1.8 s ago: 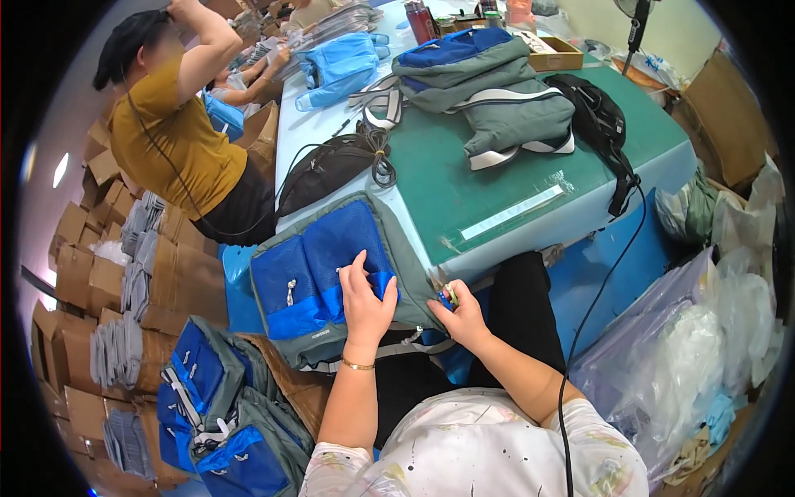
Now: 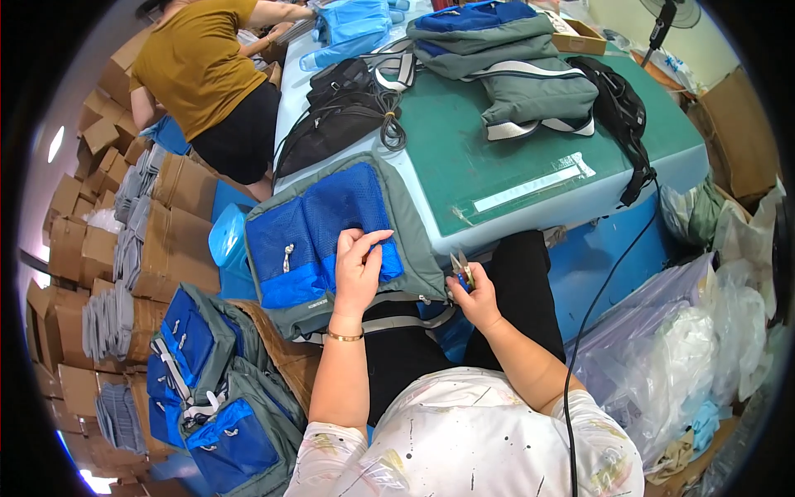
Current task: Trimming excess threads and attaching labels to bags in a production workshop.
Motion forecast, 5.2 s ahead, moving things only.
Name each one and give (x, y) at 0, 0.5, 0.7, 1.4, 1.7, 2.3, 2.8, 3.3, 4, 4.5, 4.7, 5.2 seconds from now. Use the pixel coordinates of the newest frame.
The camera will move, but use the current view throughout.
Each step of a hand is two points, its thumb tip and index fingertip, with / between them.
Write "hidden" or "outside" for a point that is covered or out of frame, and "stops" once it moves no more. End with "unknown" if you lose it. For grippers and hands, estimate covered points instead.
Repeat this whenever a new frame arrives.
thread snips with blue and yellow handle: (463, 273) (461, 272) (468, 271) (465, 271) (465, 273) (464, 269) (464, 272) (465, 271) (466, 271) (441, 261) (446, 249) (457, 242)
left hand: (379, 249)/(379, 233) (383, 245)/(374, 239) (393, 245)/(379, 240) (392, 241)/(378, 240) (389, 240)/(374, 233) (382, 230)/(366, 232) (384, 229)/(372, 237) (371, 229)/(365, 246) (369, 238)/(364, 254) (360, 237)/(357, 249) (347, 233)/(347, 243) (345, 280)/(328, 263)
right hand: (447, 281)/(458, 277) (445, 280)/(457, 275) (452, 279)/(462, 273) (450, 280)/(461, 275) (451, 280)/(460, 275) (451, 280)/(460, 274) (451, 281)/(460, 275) (451, 279)/(461, 273) (451, 277)/(459, 270) (426, 271)/(437, 260) (426, 264)/(439, 259) (435, 255)/(448, 254)

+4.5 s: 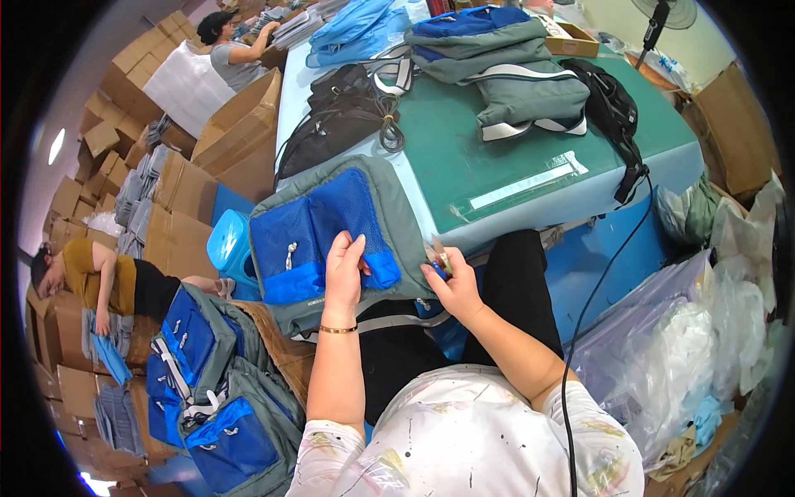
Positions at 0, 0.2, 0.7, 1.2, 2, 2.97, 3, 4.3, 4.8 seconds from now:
gray-green shoulder bag with blue mesh pockets: (333, 239) (332, 240) (338, 238) (334, 232) (338, 249) (350, 255) (351, 255) (354, 254) (362, 251)
thread snips with blue and yellow handle: (440, 258) (445, 247) (455, 240) (463, 228) (492, 220) (489, 227) (489, 227) (491, 243) (394, 214)
left hand: (361, 235)/(358, 247) (348, 231)/(349, 240) (346, 276)/(330, 259) (289, 342)/(289, 331) (299, 360)/(294, 329) (325, 341)/(323, 326) (328, 340)/(324, 325) (319, 338)/(319, 316) (307, 311)/(312, 300)
right hand: (425, 268)/(436, 258) (425, 261)/(438, 256) (434, 252)/(446, 251) (443, 237)/(454, 232) (474, 227)/(481, 224) (472, 233)/(479, 232) (471, 233)/(479, 232) (475, 243)/(484, 239) (394, 229)/(396, 212)

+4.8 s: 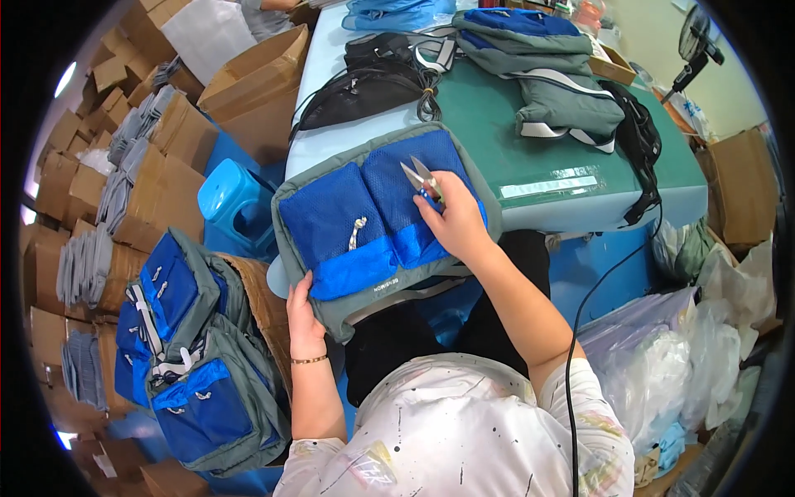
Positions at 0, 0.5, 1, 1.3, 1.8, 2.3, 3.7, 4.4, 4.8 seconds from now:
gray-green shoulder bag with blue mesh pockets: (379, 217) (377, 213) (373, 215) (373, 213) (379, 208) (386, 209) (391, 182) (384, 187) (387, 190)
thread snips with blue and yellow handle: (425, 185) (443, 162) (438, 156) (435, 157) (434, 156) (432, 157) (454, 210) (445, 225) (409, 253)
left hand: (305, 273)/(309, 263) (305, 276)/(318, 260) (295, 278)/(312, 262) (298, 277)/(310, 263) (393, 293)/(397, 273) (408, 297)/(411, 266) (368, 208)/(379, 205) (382, 224)/(372, 218) (382, 220)/(373, 216)
right hand: (421, 200)/(429, 183) (427, 178)/(430, 172) (422, 174)/(426, 168) (419, 174)/(423, 169) (420, 175)/(424, 169) (420, 176)/(424, 170) (447, 225)/(458, 208) (443, 244)/(452, 222) (407, 267)/(419, 250)

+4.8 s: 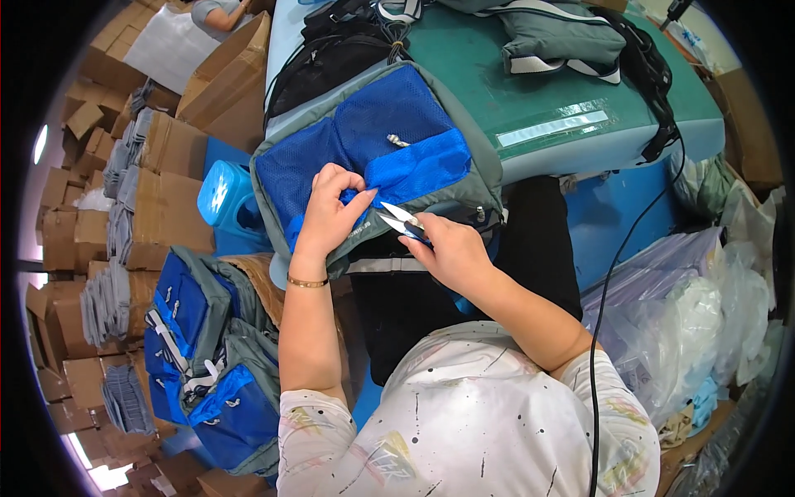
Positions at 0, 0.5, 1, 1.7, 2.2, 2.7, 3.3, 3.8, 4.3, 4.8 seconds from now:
gray-green shoulder bag with blue mesh pockets: (370, 162) (369, 161) (368, 161) (370, 161) (368, 164) (365, 163) (363, 163) (368, 172) (305, 217) (160, 279)
thread snips with blue and yellow handle: (406, 225) (403, 221) (406, 223) (409, 219) (402, 221) (429, 210) (519, 161) (505, 190) (507, 202) (488, 212)
left hand: (371, 195)/(361, 193) (372, 196)/(361, 192) (371, 196)/(362, 193) (370, 198)/(360, 192) (370, 198)/(364, 192) (357, 189)/(357, 179) (317, 270)/(290, 265) (313, 264)/(314, 258) (244, 312)/(246, 311) (94, 360)/(94, 338)
right hand: (406, 242)/(417, 220) (403, 238)/(414, 225) (404, 238)/(416, 233) (409, 237)/(420, 231) (401, 238)/(417, 232) (421, 227)/(431, 219) (493, 168)/(505, 160) (485, 197)/(497, 190) (488, 208)/(497, 201) (475, 219)/(487, 211)

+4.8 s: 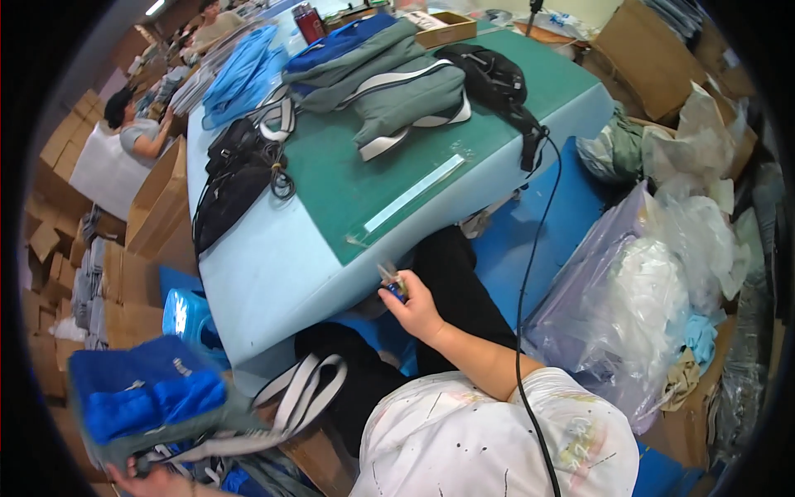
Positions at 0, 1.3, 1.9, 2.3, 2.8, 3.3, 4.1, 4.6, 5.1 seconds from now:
gray-green shoulder bag with blue mesh pockets: (149, 395) (271, 245) (268, 255) stops
thread snips with blue and yellow handle: (393, 283) (385, 283) (417, 243) (419, 238) (414, 244) (402, 300) (400, 324) stops
left hand: (107, 461)/(104, 444) (256, 298)/(233, 284) (310, 369)/(280, 365) (292, 376)/(279, 381) (378, 317)/(351, 293) (348, 307)/(360, 306) (361, 319)/(358, 313) (375, 325)/(359, 315) (374, 325)/(361, 314)
right hand: (383, 293)/(392, 283) (363, 294)/(375, 286) (398, 249)/(409, 244) (401, 241)/(410, 236) (395, 251)/(404, 244) (395, 317)/(396, 294) (398, 337)/(393, 313) (402, 334)/(399, 312) (405, 332)/(401, 312)

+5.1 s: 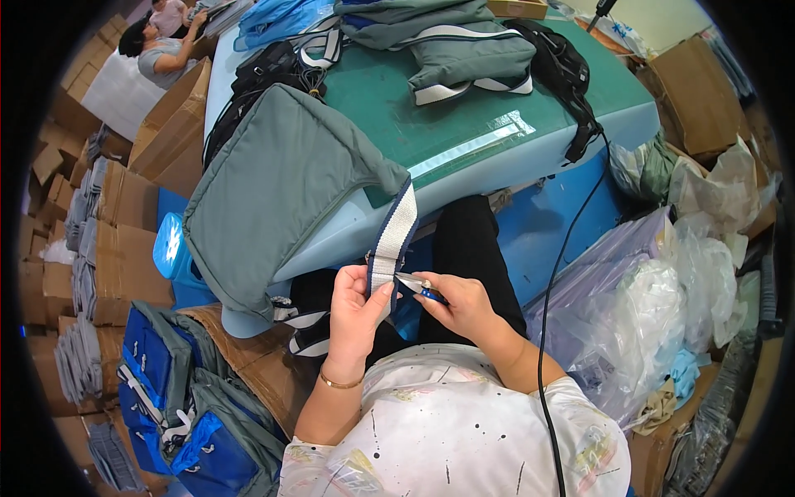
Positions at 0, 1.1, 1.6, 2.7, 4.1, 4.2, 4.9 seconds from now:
thread snips with blue and yellow handle: (420, 287) (417, 289) (423, 287) (426, 289) (454, 267) (453, 267) (488, 231)
left hand: (389, 284)/(375, 270) (381, 284)/(386, 272) (385, 285)/(390, 273) (393, 285)/(396, 271) (417, 289)/(407, 281) (417, 289)/(408, 281) (435, 302)/(409, 263)
right hand: (419, 298)/(419, 276) (413, 305)/(411, 282) (420, 302)/(420, 280) (421, 303)/(420, 284) (432, 282)/(443, 270) (430, 281)/(441, 270) (456, 254)/(469, 245)

